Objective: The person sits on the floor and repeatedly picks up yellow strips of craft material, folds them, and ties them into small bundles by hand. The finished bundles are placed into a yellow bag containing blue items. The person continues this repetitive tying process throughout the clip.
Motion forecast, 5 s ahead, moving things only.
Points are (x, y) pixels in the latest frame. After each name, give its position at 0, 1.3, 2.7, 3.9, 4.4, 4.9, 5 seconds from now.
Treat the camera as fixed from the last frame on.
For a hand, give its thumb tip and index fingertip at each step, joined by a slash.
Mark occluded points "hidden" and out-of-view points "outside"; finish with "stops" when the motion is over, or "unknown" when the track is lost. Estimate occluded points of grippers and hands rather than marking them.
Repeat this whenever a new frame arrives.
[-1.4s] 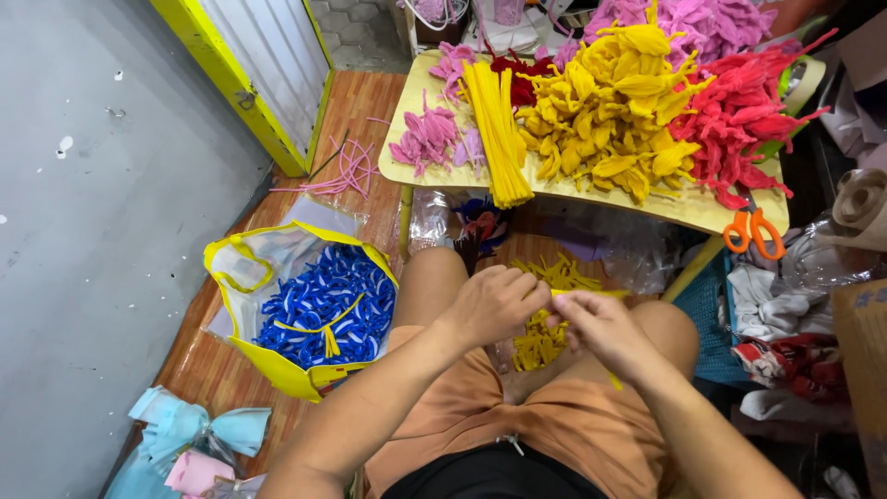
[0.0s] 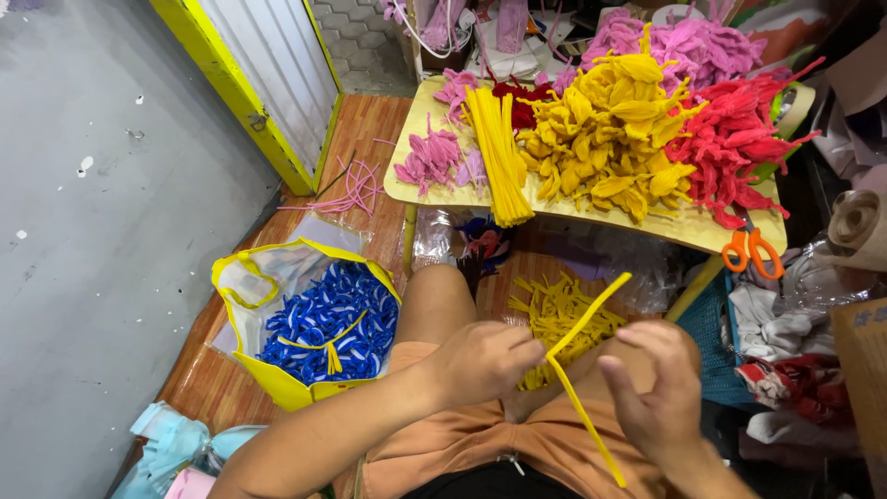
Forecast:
tied yellow pipe cleaner bundle: (549, 358) (551, 361) (554, 366) (349, 307) (321, 369) stops
left hand: (530, 358)/(526, 358) (538, 353)/(535, 359) (543, 357)/(534, 363) (343, 312)/(352, 304) (333, 366)/(309, 360) (454, 302)/(451, 287) (481, 305)/(483, 291)
right hand: (607, 362)/(623, 335) (558, 364)/(553, 358) (552, 364)/(546, 367) (455, 305)/(457, 281) (488, 280)/(487, 272) (516, 216)/(524, 211) (513, 214)/(522, 209)

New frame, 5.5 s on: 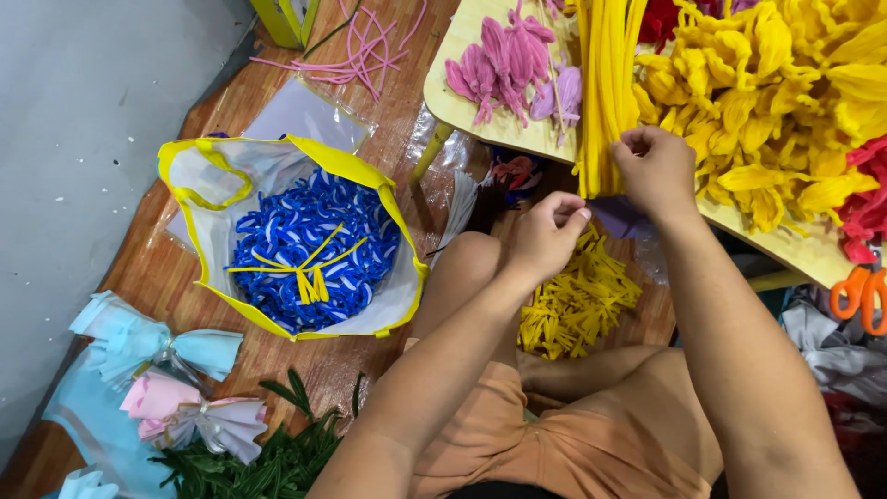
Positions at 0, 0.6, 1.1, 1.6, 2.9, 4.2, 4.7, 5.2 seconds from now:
small bunch of yellow pipe cleaners: (618, 90) (698, 69) (639, 182) (588, 381) (585, 348) (597, 368) (618, 398) (648, 369)
left hand: (588, 213)/(585, 205) (592, 210)/(594, 211) (651, 99)/(647, 111) (563, 214)/(587, 218) (581, 281)/(578, 293) (615, 298)/(609, 306) (641, 324)/(638, 335) (673, 367)/(693, 388)
right hand: (614, 147)/(621, 144) (700, 130)/(696, 128) (642, 274)/(650, 250) outside/(586, 459) (584, 417)/(598, 384) (616, 399)/(605, 361) (633, 411)/(614, 405) (616, 378)/(614, 371)

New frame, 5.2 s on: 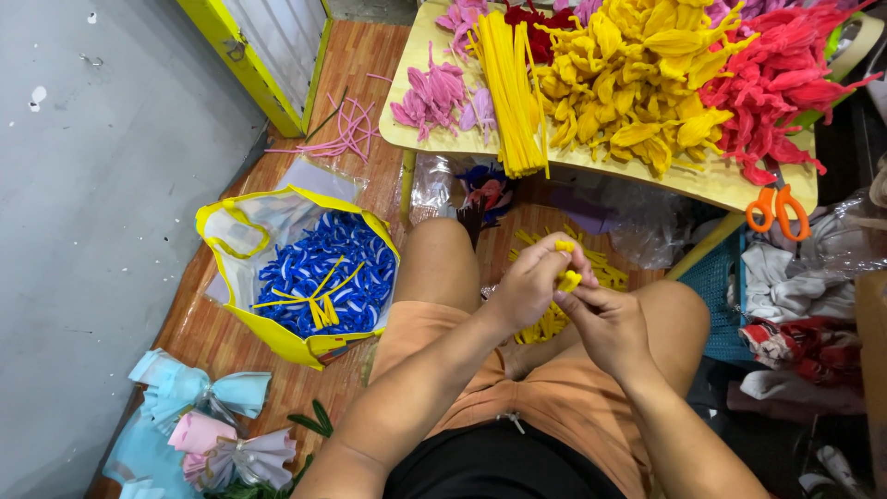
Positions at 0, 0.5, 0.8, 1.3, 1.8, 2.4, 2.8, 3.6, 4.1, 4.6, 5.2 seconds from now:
small bunch of yellow pipe cleaners: (567, 272) (569, 264) (566, 271) (541, 287) (542, 287) (532, 291) (529, 290) (507, 255) (455, 206) (515, 162) hidden
left hand: (570, 254)/(587, 265) (583, 258)/(600, 258) (574, 240)/(586, 256) (535, 205)/(548, 246) (539, 197)/(549, 237) (521, 204)/(531, 240) (520, 198)/(530, 236) (495, 254)/(498, 264) (451, 210)/(464, 217) (514, 155)/(530, 156) (549, 125)/(560, 133)
right hand: (558, 296)/(554, 290) (552, 288)/(552, 294) (553, 289)/(550, 287) (535, 304)/(531, 305) (542, 300)/(531, 297) (528, 305)/(522, 308) (526, 299)/(519, 314) (510, 260)/(513, 264) (516, 186)/(520, 187) (523, 178)/(530, 180) (535, 184)/(537, 186)

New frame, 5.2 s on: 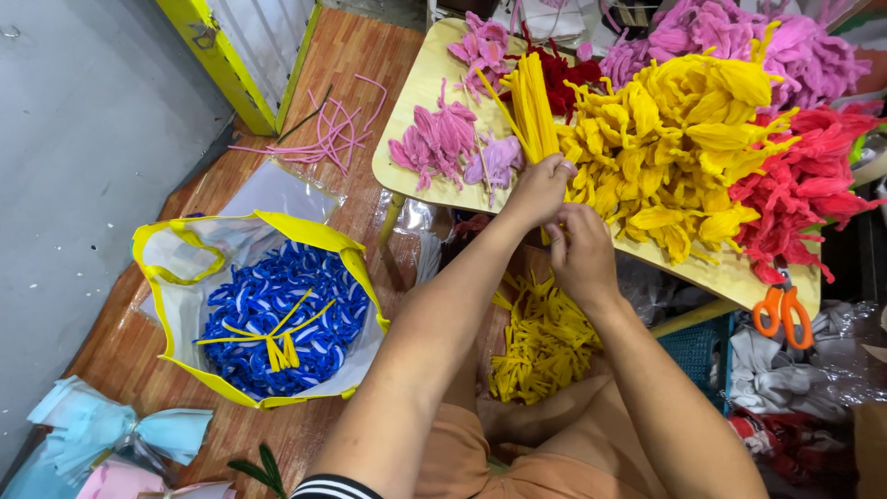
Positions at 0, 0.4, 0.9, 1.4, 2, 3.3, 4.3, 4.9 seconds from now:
small bunch of yellow pipe cleaners: hidden hidden hidden (626, 372) (625, 366) (642, 377) (637, 412) (633, 378)
single yellow pipe cleaner: (518, 136) (594, 261) (670, 388) (642, 351) (679, 387) (667, 398) (675, 416) (673, 414)
left hand: (571, 162)/(579, 171) (557, 161)/(567, 171) (556, 165)/(561, 172) (639, 355)/(655, 375) (631, 363)/(659, 363) (635, 380)/(665, 363) (659, 418)/(678, 400) (640, 398)/(660, 381)
right hand: (550, 225)/(552, 227) (677, 319)/(665, 315) (777, 341)/(766, 327) (635, 366)/(664, 324) (680, 392)/(676, 387) (673, 401)/(663, 400) (683, 409)/(686, 411) (671, 413)/(685, 401)

